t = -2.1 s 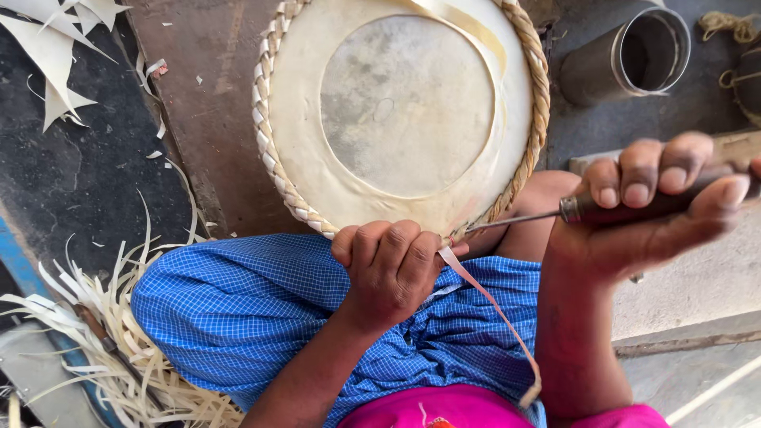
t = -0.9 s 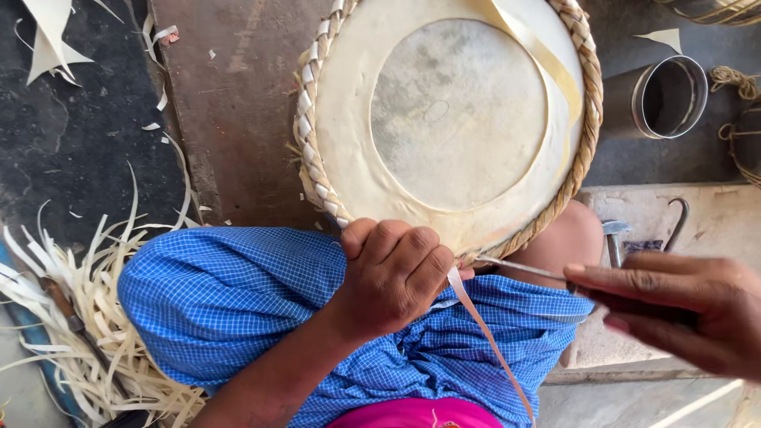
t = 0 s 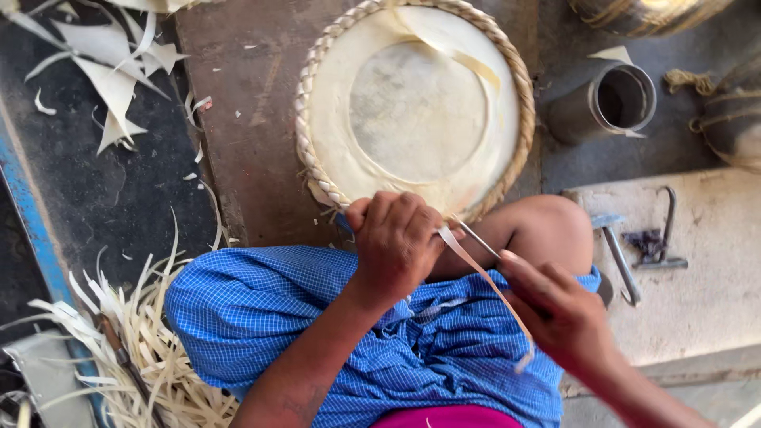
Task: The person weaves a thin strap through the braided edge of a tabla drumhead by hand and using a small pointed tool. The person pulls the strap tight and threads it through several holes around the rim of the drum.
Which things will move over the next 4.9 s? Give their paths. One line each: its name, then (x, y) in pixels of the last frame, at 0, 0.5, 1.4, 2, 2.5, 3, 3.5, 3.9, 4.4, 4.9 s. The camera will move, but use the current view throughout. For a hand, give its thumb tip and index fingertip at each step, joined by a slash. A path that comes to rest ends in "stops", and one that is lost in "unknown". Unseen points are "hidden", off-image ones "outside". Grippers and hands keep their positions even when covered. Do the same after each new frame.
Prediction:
tabla drum with braided rim: (414, 117) (424, 131) (429, 158) (449, 174) (449, 174) (428, 156) (419, 154) (421, 149) (450, 154) (426, 153)
wooden-handled awl: (514, 271) (478, 289) (514, 356) (514, 356) (514, 356) (484, 305) (467, 289) (463, 300) (470, 327) (475, 349)
thin rawhide strap: (485, 279) (478, 266) (610, 330) (458, 280) (450, 263) (439, 250) (442, 254) (479, 199) (441, 292) (430, 288)
left hand: (454, 233)/(433, 224) (443, 197)/(442, 193) (445, 202)/(443, 194) (404, 219)/(419, 209) (506, 307)/(503, 284) (430, 219)/(407, 224) (435, 218)/(419, 220) (451, 233)/(432, 230) (445, 257)/(434, 254) (432, 255)/(427, 245)
right hand: (511, 305)/(516, 264) (482, 303)/(468, 255) (702, 404)/(671, 400) (506, 308)/(492, 304) (486, 291)/(484, 283) (473, 309)/(472, 267) (454, 312)/(446, 269) (446, 334)/(436, 300) (477, 396)/(477, 380) (447, 298)/(447, 295)

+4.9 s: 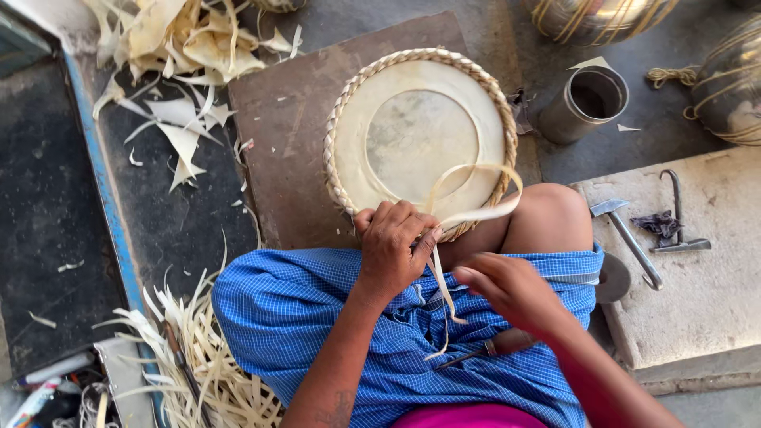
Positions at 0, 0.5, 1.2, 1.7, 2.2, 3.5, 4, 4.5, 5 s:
tabla drum with braided rim: (420, 143) (425, 142) (433, 148) (421, 149) (417, 149) (409, 134) (403, 131) (405, 183) (402, 171)
wooden-handled awl: (497, 345) (497, 345) (497, 345) (497, 345) (497, 345) (497, 345) (515, 357) (512, 370) (735, 233)
thin rawhide strap: (440, 262) (468, 284) (462, 267) (501, 312) (455, 282) (446, 251) (469, 238) (483, 261) (381, 58)
left hand: (439, 232)/(435, 226) (445, 233)/(438, 227) (460, 271)/(460, 255) (440, 255)/(445, 250) (422, 243)/(433, 224) (418, 233)/(429, 217) (426, 209)/(427, 196) (398, 151)/(381, 129) (386, 95)/(374, 122)
right hand: (461, 279)/(462, 280) (537, 372)/(523, 358) (456, 266)/(453, 257) (564, 383)/(570, 380) (458, 268)/(453, 273) (461, 278)/(461, 292) (527, 352)/(526, 318) (525, 382)/(509, 352) (728, 207)/(716, 186)

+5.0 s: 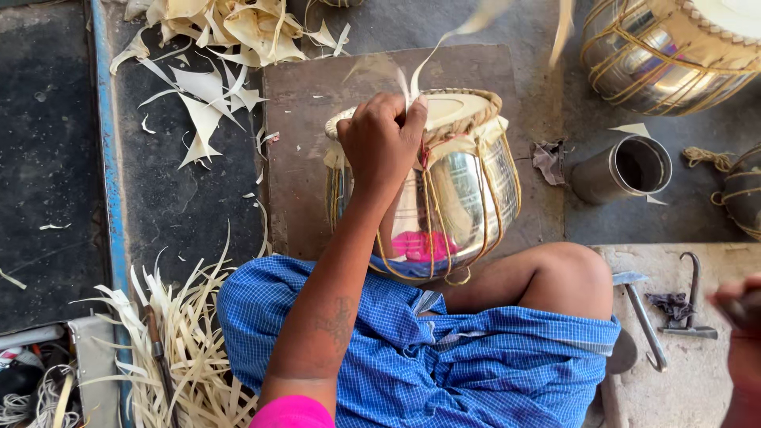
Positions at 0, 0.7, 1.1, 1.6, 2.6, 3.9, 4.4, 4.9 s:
tabla drum with braided rim: (426, 184) (420, 166) (415, 167) (415, 172) (417, 166) (441, 180) (455, 188) (463, 179)
wooden-handled awl: (743, 309) (510, 214) (515, 213) (549, 178) (492, 202) (481, 302) stops
thin rawhide strap: (428, 59) (429, 59) (429, 59) (429, 59) (429, 59) (501, 317) (478, 271) (491, 267)
left hand: (425, 100)/(404, 125) (462, 154)/(423, 126) (466, 150)/(425, 132) (469, 154)/(428, 135) (469, 145)/(431, 125) (459, 264)/(461, 250) (497, 308)/(490, 259) (494, 294)/(493, 281)
right hand: (746, 284)/(735, 259) (500, 229)/(508, 183) (508, 229)/(511, 183) (550, 177)/(526, 149) (491, 202)/(482, 172) (538, 350)/(520, 344) (492, 302)/(490, 286) (498, 287)/(494, 279)

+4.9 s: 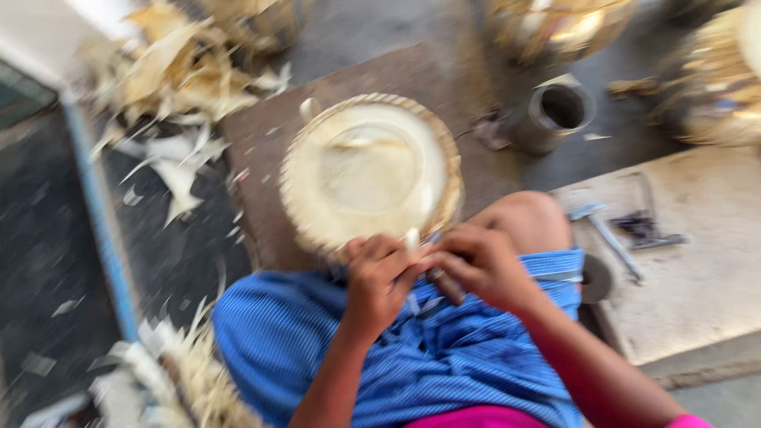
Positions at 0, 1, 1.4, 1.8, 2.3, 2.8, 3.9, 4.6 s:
tabla drum with braided rim: (371, 178) (364, 182) (357, 184) (357, 181) (367, 178) (372, 192) (370, 183) (351, 195)
wooden-handled awl: (445, 283) (445, 283) (445, 283) (445, 283) (445, 283) hidden (433, 260) (465, 366)
thin rawhide strap: (413, 241) (387, 243) (382, 235) (385, 232) (391, 227) (386, 241) (394, 122) (366, 249)
left hand: (426, 264)/(422, 254) (400, 249)/(395, 243) (393, 243)/(387, 239) (394, 241)/(386, 240) (408, 242)/(399, 228) (411, 246)/(399, 249) (414, 193)/(409, 189) (379, 255)/(372, 255)
right hand: (431, 259)/(428, 254) (431, 262)/(432, 261) (434, 267)/(436, 266) (432, 269)/(433, 268) (434, 256)/(431, 234) (433, 279)/(448, 261) (428, 281)/(426, 244) (406, 276)/(410, 258)

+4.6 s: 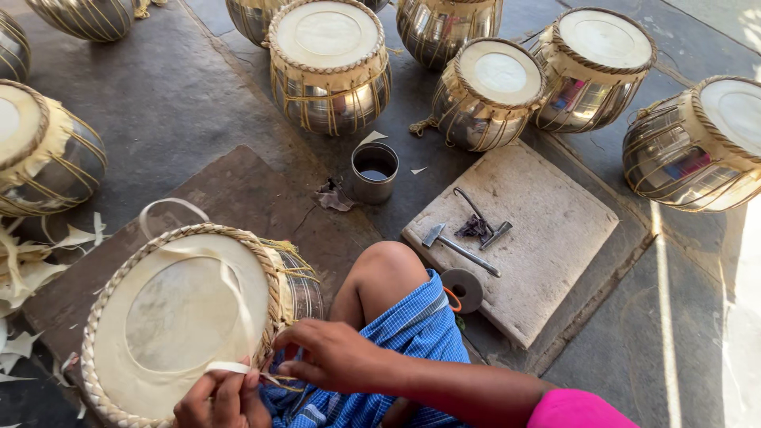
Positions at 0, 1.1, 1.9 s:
thin rawhide strap: (235, 369) (276, 372) (287, 365)
right hand: (285, 373)/(284, 350) (295, 377)/(296, 358) (326, 376)/(323, 370)

